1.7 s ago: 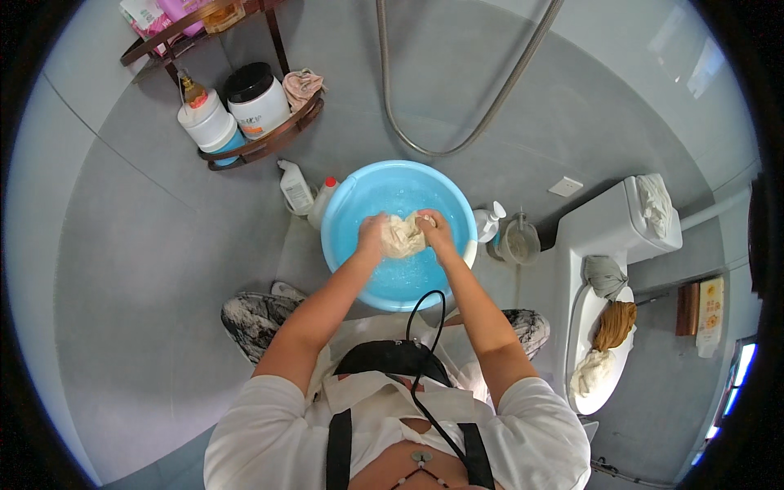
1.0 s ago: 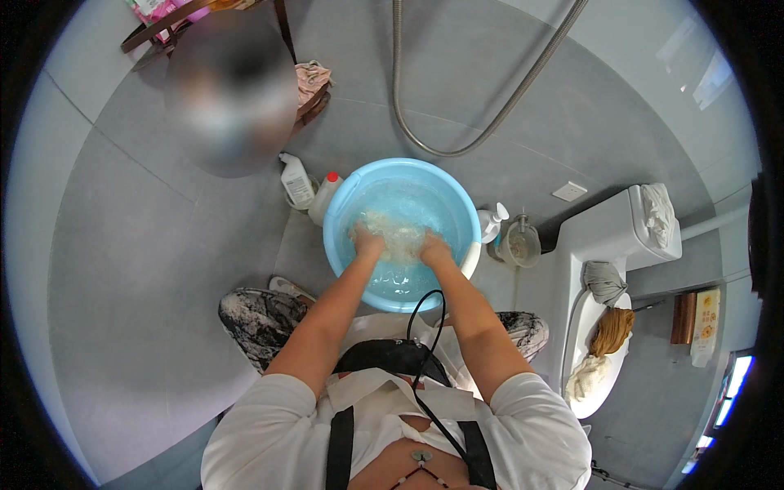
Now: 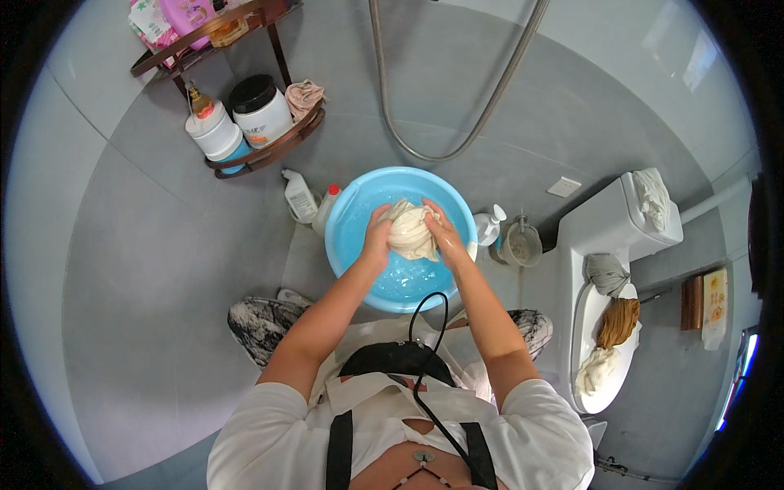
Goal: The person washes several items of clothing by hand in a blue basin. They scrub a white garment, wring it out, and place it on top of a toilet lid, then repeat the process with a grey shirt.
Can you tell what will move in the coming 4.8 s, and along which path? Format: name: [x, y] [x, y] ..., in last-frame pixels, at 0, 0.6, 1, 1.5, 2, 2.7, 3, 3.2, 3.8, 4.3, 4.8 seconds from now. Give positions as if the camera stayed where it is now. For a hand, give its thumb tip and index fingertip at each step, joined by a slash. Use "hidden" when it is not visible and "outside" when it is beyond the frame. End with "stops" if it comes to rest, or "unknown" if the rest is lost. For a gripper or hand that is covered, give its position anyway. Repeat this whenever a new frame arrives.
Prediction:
left hand: [391, 221]/[389, 204] [387, 207]/[407, 211] [395, 202]/[414, 208] [405, 216]/[398, 210] [404, 212]/[409, 211] [421, 226]/[418, 215] [422, 228]/[419, 215] [400, 207]/[412, 207] [404, 208]/[413, 215] [403, 209]/[408, 217] [401, 220]/[402, 228]
right hand: [427, 216]/[424, 203] [416, 218]/[422, 206] [411, 219]/[422, 216] [420, 216]/[425, 220] [423, 212]/[428, 209] [431, 214]/[432, 213] [429, 211]/[429, 211] [432, 211]/[435, 211] [414, 222]/[419, 218] [438, 207]/[441, 209] [431, 222]/[433, 223]

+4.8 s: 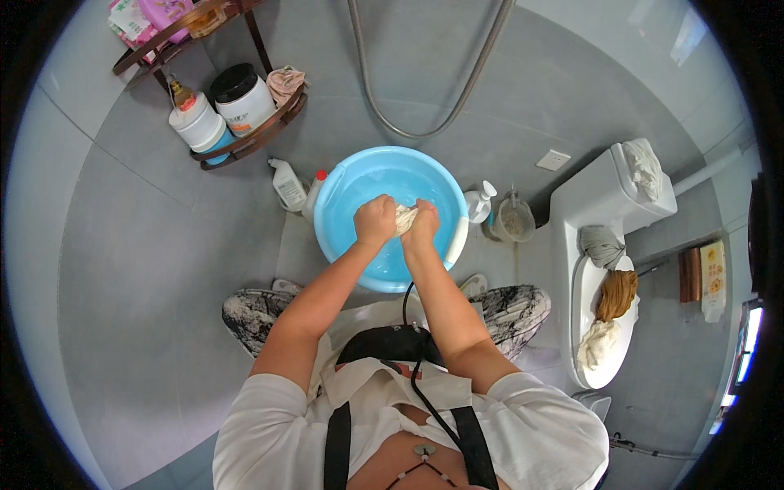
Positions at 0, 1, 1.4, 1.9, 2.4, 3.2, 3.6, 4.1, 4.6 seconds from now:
cream white garment: [404, 218] [403, 211] [440, 183] [542, 199] [643, 211] [655, 162] stops
left hand: [390, 199]/[390, 208] [369, 186]/[391, 187] [393, 179]/[415, 182] [487, 192]/[493, 194] [620, 169]/[616, 167] [624, 156]/[635, 138] [616, 160]/[624, 143] [565, 213]/[570, 213] [543, 211]/[548, 212]
right hand: [420, 200]/[422, 201] [433, 202]/[423, 187] [448, 198]/[457, 175] [582, 205]/[581, 194] [664, 243]/[667, 234] [660, 206]/[665, 187] [663, 206]/[668, 194] [600, 268]/[602, 262] [595, 267]/[606, 253]

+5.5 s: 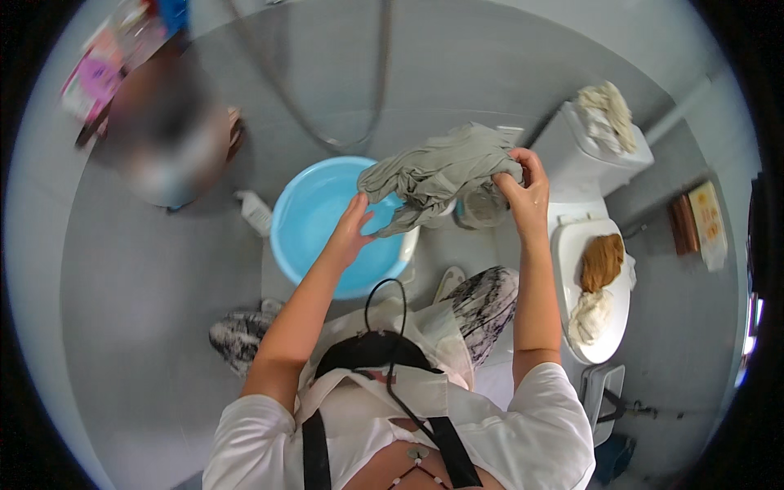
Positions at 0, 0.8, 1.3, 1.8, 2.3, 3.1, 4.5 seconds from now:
grey printed shirt: [439, 175] [350, 230] [355, 237] [355, 243] [346, 217] [358, 211] [350, 219]
left hand: [362, 196]/[370, 192] [342, 257]/[323, 216] [345, 262]/[335, 223] [331, 244]/[332, 221] [328, 215]/[326, 211] [317, 199]/[299, 189] [349, 237]/[334, 198]
right hand: [500, 176]/[508, 158] [379, 242]/[359, 216] [384, 256]/[360, 221] [381, 247]/[360, 224] [354, 170]/[348, 168] [384, 187]/[374, 169] [355, 189]/[355, 187]

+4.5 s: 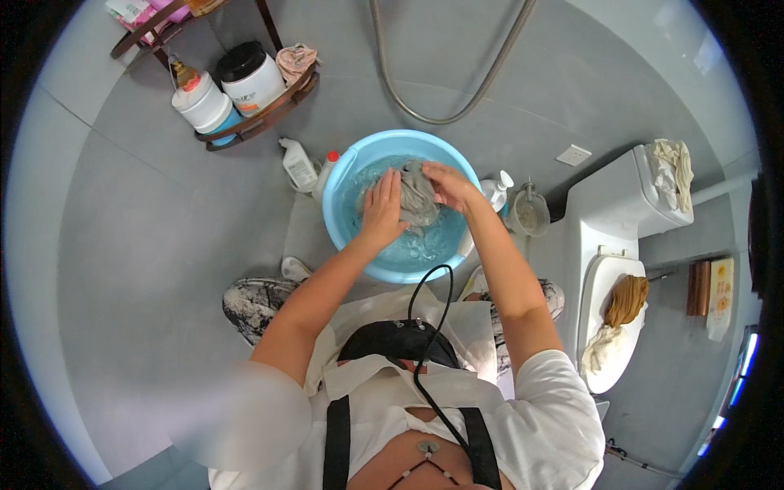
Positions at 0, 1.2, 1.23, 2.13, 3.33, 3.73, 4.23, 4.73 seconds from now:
grey printed shirt: [412, 198] [412, 203] [412, 199] [408, 193] [409, 188] [404, 183] [417, 178] [412, 175]
left hand: [404, 216]/[401, 173] [393, 234]/[395, 209] [396, 231]/[396, 205] [397, 175]/[403, 179] [394, 165]/[402, 165] [385, 139]/[396, 144] [375, 200]/[366, 177] [404, 229]/[399, 207]
right hand: [424, 169]/[421, 166] [434, 166]/[437, 164] [437, 161]/[439, 159] [407, 223]/[411, 202] [421, 231]/[437, 191] [433, 204]/[431, 204] [475, 128]/[464, 127] [456, 124]/[437, 120]

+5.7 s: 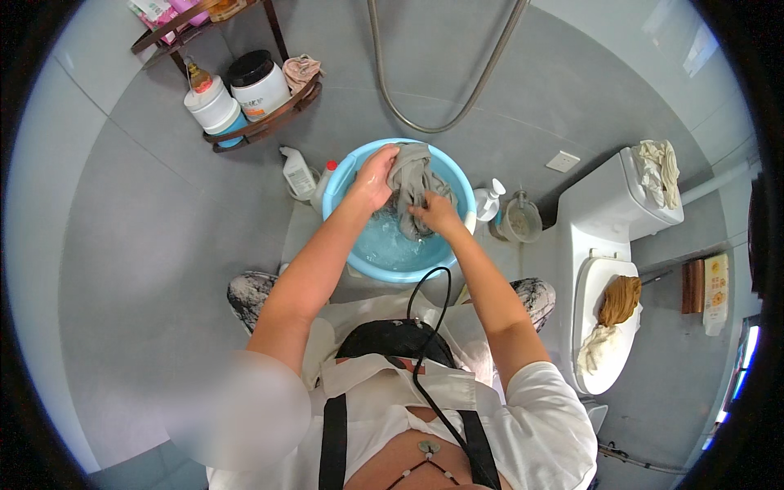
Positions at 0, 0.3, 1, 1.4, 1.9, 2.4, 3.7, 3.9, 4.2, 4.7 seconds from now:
grey printed shirt: [414, 186] [400, 187] [410, 183] [398, 204] [402, 206] [414, 213] [397, 222] [401, 210] [413, 161] [425, 91]
left hand: [392, 147]/[401, 147] [377, 151]/[376, 146] [382, 143]/[393, 137] [375, 156]/[383, 158] [384, 175]/[385, 164] [403, 200]/[414, 179] [355, 189]/[360, 179] [370, 166]/[373, 165] [381, 115]/[394, 115] outside
right hand: [412, 211]/[423, 204] [442, 179]/[436, 178] [448, 120]/[437, 122] [431, 188]/[441, 170] [452, 162]/[442, 153] [466, 149]/[449, 147] [444, 221]/[447, 206] [449, 182]/[445, 182] [479, 119]/[455, 114] outside

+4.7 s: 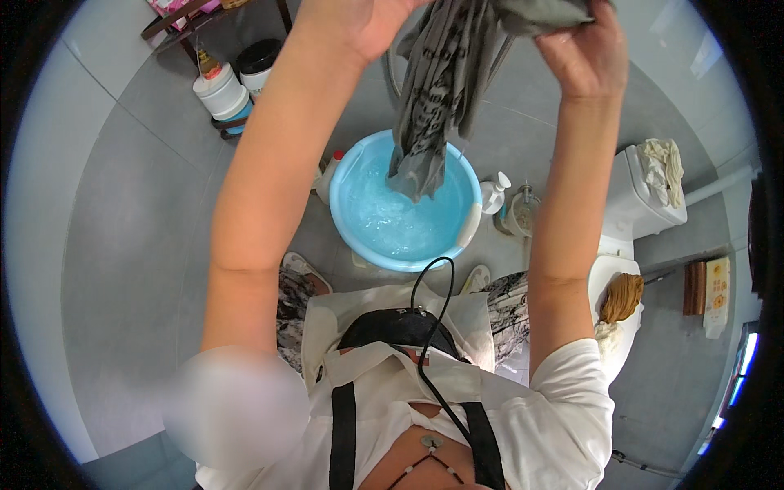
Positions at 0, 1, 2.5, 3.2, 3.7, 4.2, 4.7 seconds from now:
grey printed shirt: [439, 80] [412, 212] [408, 211] [408, 213] [413, 222] stops
left hand: outside [394, 207]/[384, 177] [374, 172]/[369, 166] [387, 171]/[398, 170] [397, 175]/[402, 181] [390, 189]/[379, 184] [396, 172]/[401, 176]
right hand: outside [423, 206]/[427, 183] [433, 176]/[439, 168] [414, 178]/[416, 168] [422, 173]/[426, 180] [417, 192]/[431, 186] [417, 176]/[423, 177]

